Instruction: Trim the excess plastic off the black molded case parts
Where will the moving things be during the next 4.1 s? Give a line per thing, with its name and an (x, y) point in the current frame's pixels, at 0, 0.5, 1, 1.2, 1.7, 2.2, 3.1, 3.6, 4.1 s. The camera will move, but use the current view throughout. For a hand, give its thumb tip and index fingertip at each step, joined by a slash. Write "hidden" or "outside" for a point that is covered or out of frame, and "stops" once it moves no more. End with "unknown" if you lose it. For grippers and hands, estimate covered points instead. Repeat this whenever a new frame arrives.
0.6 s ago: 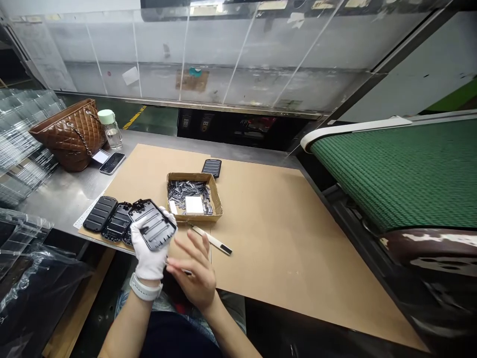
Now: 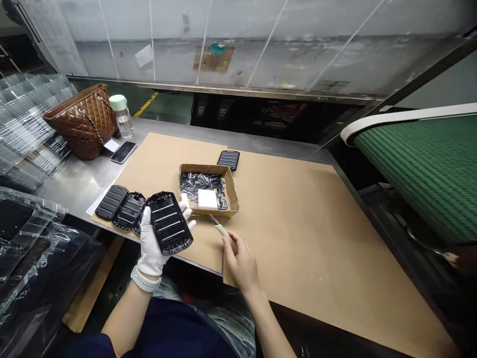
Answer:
black ribbed plastic case shell: (169, 224) (185, 239) (185, 242) (185, 242) (184, 243) (184, 244) (185, 243) (176, 234) (170, 228)
left hand: (149, 207)/(173, 199) (169, 222)/(186, 216) (171, 225)/(183, 217) (169, 225)/(187, 220) (167, 226)/(184, 219) (169, 227)/(181, 218) (170, 228)/(186, 217) (155, 216)/(178, 209) (155, 210)/(168, 206)
right hand: (224, 238)/(221, 230) (194, 234)/(190, 211) (192, 234)/(186, 214) (193, 234)/(187, 214) (190, 236)/(182, 216) (191, 231)/(182, 210) (193, 226)/(184, 213) (206, 217)/(205, 221) (219, 236)/(217, 221)

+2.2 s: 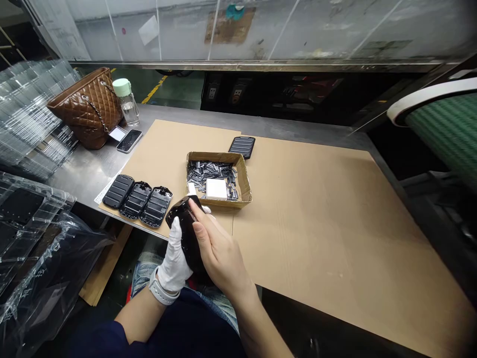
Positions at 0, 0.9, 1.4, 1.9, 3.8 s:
black ribbed plastic case shell: (189, 235) (190, 234) (181, 224) (175, 218) (183, 220)
white utility knife: hidden hidden (233, 219) (226, 223) (205, 243)
left hand: (174, 217)/(186, 208) (175, 218)/(191, 207) (159, 206)/(183, 199) (159, 200)/(172, 196) (170, 206)/(179, 205)
right hand: (196, 222)/(187, 200) (198, 217)/(188, 204) (213, 207)/(212, 212) (228, 227)/(226, 211) (187, 239)/(192, 214)

